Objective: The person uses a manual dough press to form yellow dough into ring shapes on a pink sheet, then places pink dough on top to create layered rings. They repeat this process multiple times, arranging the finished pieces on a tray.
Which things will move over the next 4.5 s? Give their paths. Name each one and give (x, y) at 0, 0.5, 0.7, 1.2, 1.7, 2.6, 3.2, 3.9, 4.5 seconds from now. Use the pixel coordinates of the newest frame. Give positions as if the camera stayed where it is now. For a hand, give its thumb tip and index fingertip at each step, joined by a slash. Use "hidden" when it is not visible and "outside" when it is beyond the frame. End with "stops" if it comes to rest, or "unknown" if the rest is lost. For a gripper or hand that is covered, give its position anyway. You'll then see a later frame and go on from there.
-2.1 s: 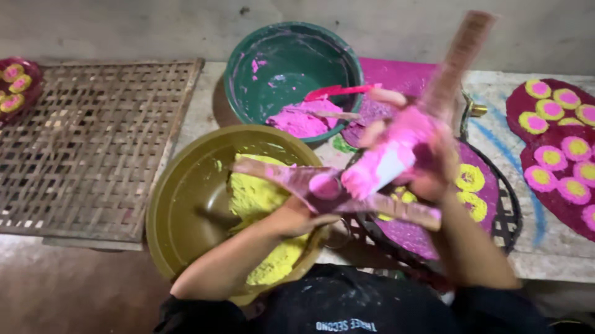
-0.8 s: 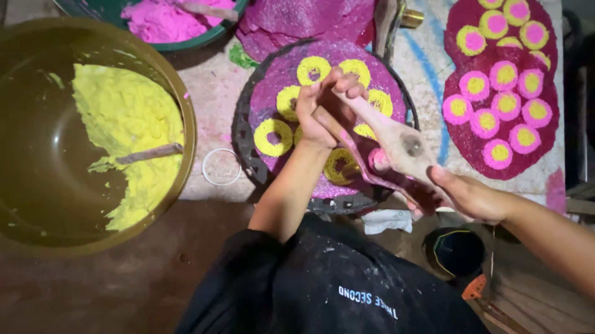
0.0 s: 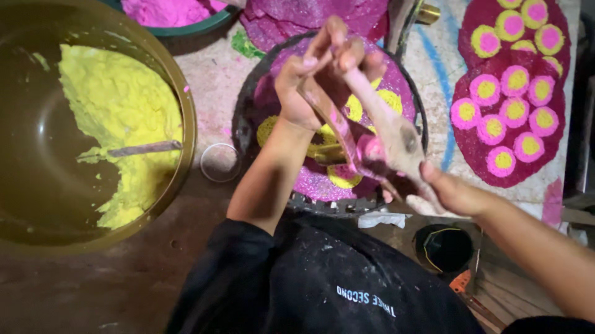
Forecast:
wooden dough press with pink dough: (383, 147) (349, 130) (345, 122) (308, 123) (297, 121) (329, 92) (366, 97) (413, 125) (432, 100)
left hand: (308, 66)/(329, 53) (269, 57)/(286, 49) (265, 47)/(282, 40) (202, 58)/(223, 39) (191, 42)/(212, 16) (241, 7)/outside (294, 31)/(310, 29) (356, 56)/(368, 54) (376, 16)/(392, 11)
right hand: (423, 166)/(386, 175) (385, 147)/(375, 179) (377, 142)/(367, 164) (339, 141)/(339, 156) (336, 131)/(320, 159) (355, 105)/(351, 129) (390, 112)/(392, 144) (438, 146)/(436, 169) (460, 122)/(444, 151)

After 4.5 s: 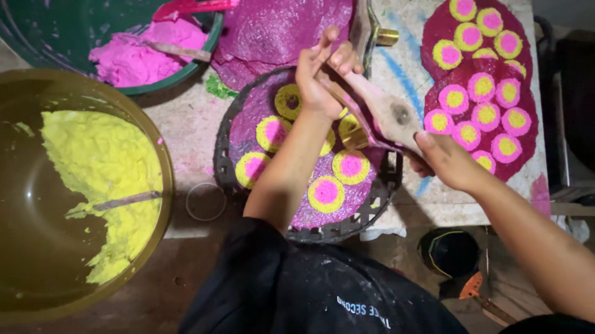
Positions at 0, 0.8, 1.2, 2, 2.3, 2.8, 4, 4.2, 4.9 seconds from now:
wooden dough press with pink dough: (387, 119) (357, 76) (334, 74) (278, 65) (286, 63) (314, 55) (337, 52) stops
round black lattice tray: (309, 156) (309, 156) (309, 156) (309, 156) (309, 156) (309, 156) (310, 182) (308, 181) (311, 248)
pink sheet with dough rings: (307, 150) (307, 150) (307, 150) (307, 150) (307, 150) (307, 150) (307, 150) (303, 165) (351, 172)
left hand: (316, 50)/(330, 43) (284, 22)/(310, 23) (276, 32)/(294, 45) (220, 28)/(241, 38) (227, 24)/(247, 33) (266, 77)/(274, 82) (237, 156)/(228, 137) (233, 152)/(225, 139) (303, 125)/(308, 119)
right hand: (419, 135)/(413, 164) (389, 102)/(387, 131) (363, 97)/(366, 114) (317, 87)/(320, 95) (321, 81)/(330, 94) (343, 79)/(345, 102) (385, 154)/(390, 150) (376, 157)/(383, 153) (429, 158)/(437, 154)

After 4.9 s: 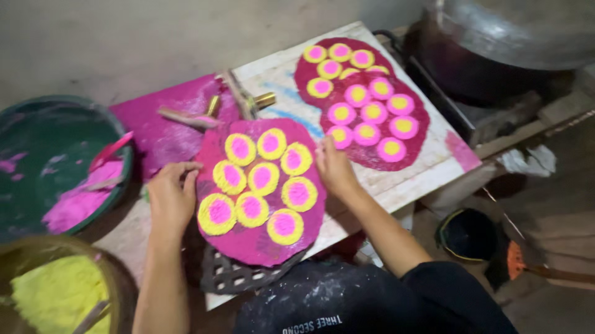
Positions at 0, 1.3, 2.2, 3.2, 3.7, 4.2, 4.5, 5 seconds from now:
round black lattice tray: (249, 264) (251, 196) (261, 203) (255, 210) (254, 203) (245, 208) (255, 229) (263, 212)
pink sheet with dough rings: (260, 190) (389, 173) stops
stack of round pink sheets: hidden hidden (193, 108) (196, 109) (170, 93) (174, 21) (242, 104) (263, 215)
left hand: (195, 173)/(198, 167) (190, 258)/(168, 256) (224, 263)/(198, 251) (225, 265)/(199, 255) (230, 261)/(205, 252) (210, 262)/(167, 257) (186, 238)/(159, 226) (210, 246)/(196, 233)
right hand: (318, 151)/(323, 146) (280, 134)/(280, 131) (172, 158)/(170, 125) (173, 127)/(168, 116) (183, 76)/(180, 73) outside (250, 68)/(247, 53) (314, 164)/(316, 142)

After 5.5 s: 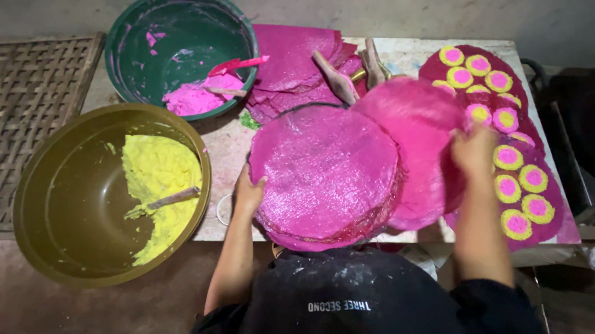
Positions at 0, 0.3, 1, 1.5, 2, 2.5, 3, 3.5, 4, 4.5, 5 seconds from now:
wooden dough press with yellow dough: (376, 71) (376, 71) (376, 71) (376, 71) (376, 71) (390, 81) (427, 64) (400, 163) (409, 293) (175, 281) (15, 263)
round black lattice tray: (325, 174) (325, 174) (325, 174) (337, 168) (339, 166) (334, 164) stops
stack of round pink sheets: (324, 176) (330, 175) (322, 236) (325, 232) (329, 231) (336, 231) stops
round pink plastic sheet: (418, 148) (444, 88) (337, 168) (338, 164) (340, 162) (334, 161) stops
white plastic ring: (229, 210) (229, 210) (229, 210) (229, 210) (229, 210) (246, 207) (247, 183) (311, 183) (312, 190) stops
wooden stick with yellow dough: (173, 199) (173, 199) (173, 199) (173, 199) (173, 199) (173, 199) (173, 199) (173, 199) (173, 199) (173, 199) (153, 216)
left hand: (265, 177)/(247, 162) (272, 177)/(256, 159) (261, 182)/(266, 175) (295, 207)/(308, 202) (296, 207)/(310, 204) (262, 218)/(258, 209) (268, 197)/(266, 193) (358, 200)/(342, 166) (384, 274)/(383, 279) (122, 286)/(131, 272) (39, 270)/(15, 258)
right hand: (453, 130)/(464, 124) (470, 67)/(473, 59) (390, 151)/(393, 138) (393, 196)/(381, 190) (414, 184)/(411, 181) (388, 108)/(400, 101) (423, 98)/(430, 97) (420, 195)/(415, 182) (445, 298)/(427, 262) (275, 265)/(273, 243) (155, 217)/(145, 201)

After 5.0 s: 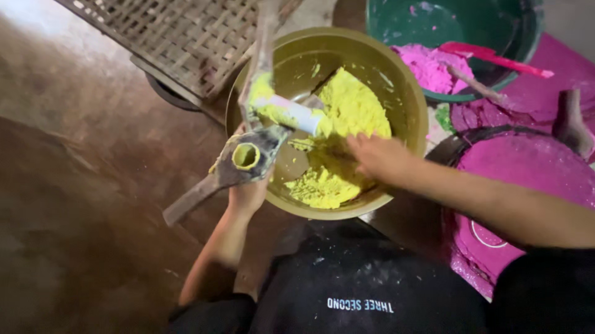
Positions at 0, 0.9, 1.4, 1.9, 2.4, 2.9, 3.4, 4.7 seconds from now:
wooden dough press with yellow dough: (258, 135) (259, 135) (256, 125) (324, 143) (300, 106) (312, 125) (303, 102) (321, 84)
wooden stick with yellow dough: (337, 154) (338, 178) (357, 197) (411, 131) (441, 139) (446, 151) (432, 142) (416, 139)
left hand: (274, 154)/(262, 132) (278, 134)/(248, 110) (272, 129)/(252, 111) (328, 170)/(322, 118) (310, 132)/(312, 107) (318, 153)/(318, 113) (321, 120)/(314, 99) (313, 126)/(319, 114)
right hand: (358, 163)/(354, 142) (364, 185)/(337, 172) (390, 208)/(355, 190) (428, 146)/(408, 128) (461, 155)/(435, 137) (442, 170)/(421, 146) (440, 163)/(414, 131) (436, 154)/(432, 131)

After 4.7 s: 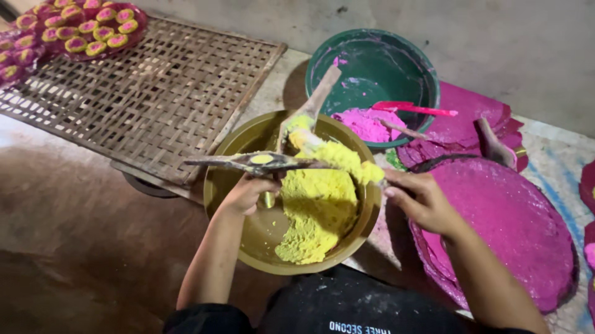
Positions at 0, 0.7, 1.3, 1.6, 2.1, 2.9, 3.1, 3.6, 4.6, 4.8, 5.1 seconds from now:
wooden dough press with yellow dough: (277, 151) (255, 157) (466, 280) (537, 310) (578, 290) (522, 221) (503, 217) (517, 212) outside outside outside
stack of round pink sheets: (442, 276) (442, 276) (442, 276) (442, 276) (442, 276) (442, 276) (442, 276) (442, 276) (442, 276) (442, 276) (480, 292)
white plastic ring: (464, 238) (464, 238) (464, 238) (464, 238) (464, 238) (464, 238) (464, 238) (464, 238) (470, 237) (473, 230) (466, 199)
wooden stick with yellow dough: (374, 176) (334, 201) (306, 215) stops
left hand: (280, 187)/(283, 175) (265, 196)/(265, 171) (433, 283)/(424, 257) (561, 326)/(560, 323) (506, 207)/(561, 188) (443, 168)/(457, 163) (428, 162)/(442, 161) (448, 157)/(463, 158) (468, 256)/(485, 206) (473, 249)/(479, 196) (447, 195)/(435, 158)
right hand: (388, 190)/(379, 170) (348, 215)/(332, 188) (530, 319)/(539, 300) outside outside/(563, 319) (568, 232)/(542, 242) (548, 233)/(533, 269) (550, 231)/(544, 255) outside outside/(590, 308) outside

